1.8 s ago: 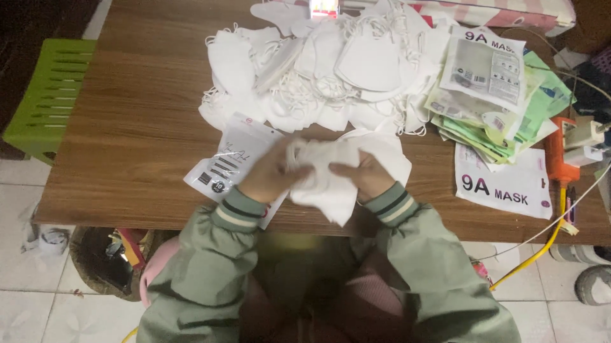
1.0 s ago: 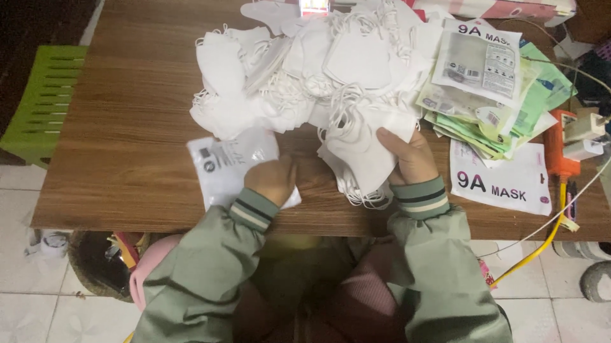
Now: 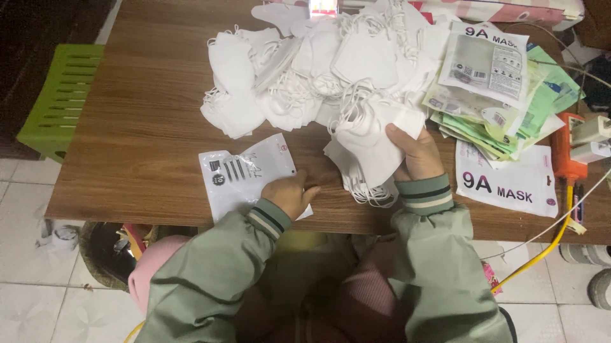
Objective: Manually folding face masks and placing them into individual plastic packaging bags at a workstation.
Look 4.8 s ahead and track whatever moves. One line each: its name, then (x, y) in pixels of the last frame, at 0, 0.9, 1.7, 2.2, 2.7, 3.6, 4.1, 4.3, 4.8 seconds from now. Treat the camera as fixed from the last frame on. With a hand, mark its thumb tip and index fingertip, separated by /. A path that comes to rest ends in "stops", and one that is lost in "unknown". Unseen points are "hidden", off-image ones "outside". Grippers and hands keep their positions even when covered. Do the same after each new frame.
stack of white face masks: (375, 139) (315, 177) (317, 206) (323, 197) (322, 219) hidden hidden hidden hidden
plastic bag with red 9A MASK print: (250, 175) (262, 173) (267, 163) (252, 174) (270, 171) (316, 203) (150, 73) (141, 79) (141, 108)
left hand: (316, 187)/(302, 185) (315, 171)/(311, 164) (301, 178)/(290, 156) (293, 194)/(303, 172) (316, 204)/(320, 186) (294, 183)/(294, 171) (130, 112)/(121, 94) (115, 108)/(127, 88) (188, 133)/(181, 101)
right hand: (383, 122)/(389, 107) (326, 157)/(317, 155) (319, 185)/(310, 167) (318, 171)/(318, 154) (297, 187)/(298, 179) (315, 187)/(313, 168) (316, 182)/(311, 162) (317, 179)/(310, 161) (355, 163)/(361, 144)

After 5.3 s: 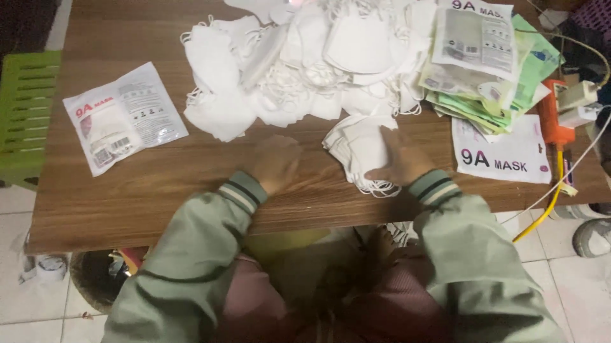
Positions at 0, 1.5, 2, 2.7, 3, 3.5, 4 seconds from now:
bunch of folded white face masks: hidden (365, 154) (302, 110) (290, 117) (305, 138) (317, 149) (285, 113)
white face mask: hidden hidden (366, 146) (355, 147) (336, 146) (321, 149) hidden
left hand: (299, 160)/(297, 148) (324, 144)/(322, 139) (290, 105)/(292, 99) (290, 115)/(291, 106) (303, 124)/(304, 123) (309, 124)/(314, 120) (270, 104)/(269, 97)
right hand: (362, 177)/(379, 127) (364, 150)/(365, 140) (365, 134)/(375, 119) (361, 134)/(364, 122) (341, 130)/(341, 127) (322, 136)/(323, 135) (376, 122)/(377, 109)

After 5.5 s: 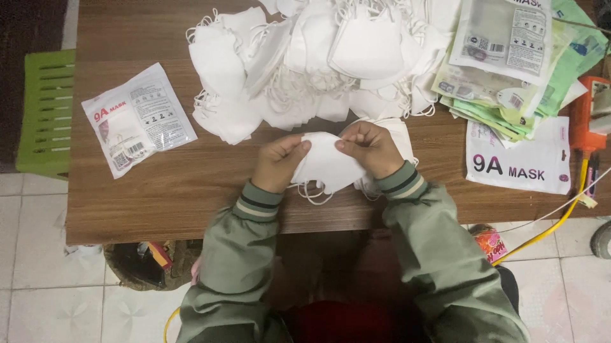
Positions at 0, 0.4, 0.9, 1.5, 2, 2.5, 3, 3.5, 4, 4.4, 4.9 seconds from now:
bunch of folded white face masks: (325, 164) (318, 160) (294, 141) (298, 146) (305, 150) (320, 169) (318, 165) (316, 155) (299, 141) (304, 146) (325, 169)
white face mask: hidden hidden hidden (362, 153) (351, 164) (322, 169) hidden hidden hidden hidden hidden
white face mask: hidden hidden hidden hidden hidden hidden hidden hidden hidden (369, 161) (331, 172)
left hand: (309, 143)/(313, 137) (308, 142)/(311, 133) (275, 127)/(277, 119) (282, 132)/(284, 123) (292, 136)/(293, 129) (307, 146)/(313, 140) (312, 148)/(314, 137) (296, 143)/(308, 139) (287, 135)/(291, 127) (296, 140)/(299, 133) (323, 155)/(324, 151)
right hand: (335, 144)/(340, 139) (323, 148)/(336, 124) (365, 152)/(363, 135) (367, 152)/(366, 143) (352, 146)/(355, 130) (326, 153)/(329, 145) (317, 153)/(333, 116) (347, 140)/(349, 126) (364, 159)/(358, 138) (370, 141)/(370, 135) (332, 148)/(336, 142)

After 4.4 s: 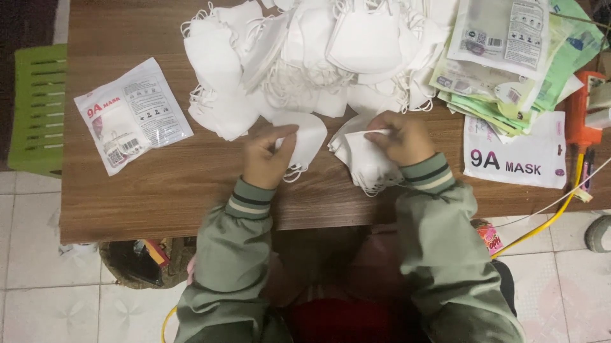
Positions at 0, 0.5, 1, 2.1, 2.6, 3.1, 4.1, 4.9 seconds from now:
bunch of folded white face masks: (302, 140) (323, 164) (299, 142) (300, 144) (301, 144) (305, 149) (301, 145) (297, 141)
white face mask: (368, 155) (329, 167) hidden hidden hidden hidden hidden hidden
white face mask: hidden hidden hidden hidden (363, 151) (347, 166) hidden hidden
left hand: (293, 134)/(297, 127) (322, 149)/(322, 145) (289, 136)/(285, 135) (294, 133)/(287, 130) (294, 133)/(290, 132) (302, 139)/(303, 137) (291, 136)/(288, 134) (292, 135)/(290, 134)
right hand: (368, 135)/(369, 130) (330, 143)/(334, 136) (358, 149)/(352, 131) (369, 140)/(367, 129) (364, 150)/(363, 143) (345, 152)/(347, 138) (363, 151)/(356, 135) (383, 132)/(379, 128)

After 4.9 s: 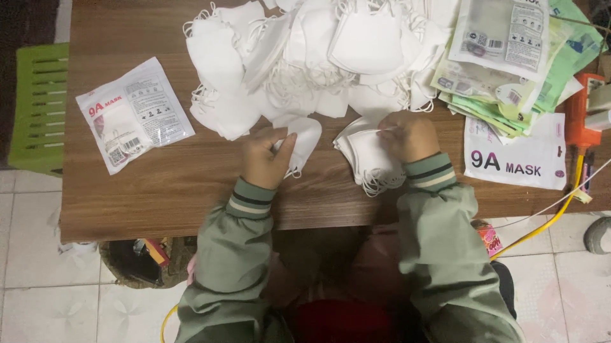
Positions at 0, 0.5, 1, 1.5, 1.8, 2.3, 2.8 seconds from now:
bunch of folded white face masks: (299, 141) (305, 144) (317, 162) (299, 136) (302, 140) (308, 148) (322, 165)
white face mask: (370, 152) (357, 157) (334, 166) hidden hidden hidden hidden
white face mask: hidden hidden hidden (358, 152) (356, 152) (354, 166) (332, 168)
left hand: (294, 135)/(292, 133) (296, 134)/(297, 132) (315, 143)/(318, 141) (297, 134)/(289, 129) (289, 132)/(282, 127) (299, 139)/(294, 135) (319, 150)/(319, 145)
right hand: (384, 133)/(379, 128) (368, 134)/(367, 129) (338, 141)/(339, 136) (368, 136)/(368, 127) (358, 147)/(366, 120) (357, 144)/(354, 139) (333, 146)/(332, 143)

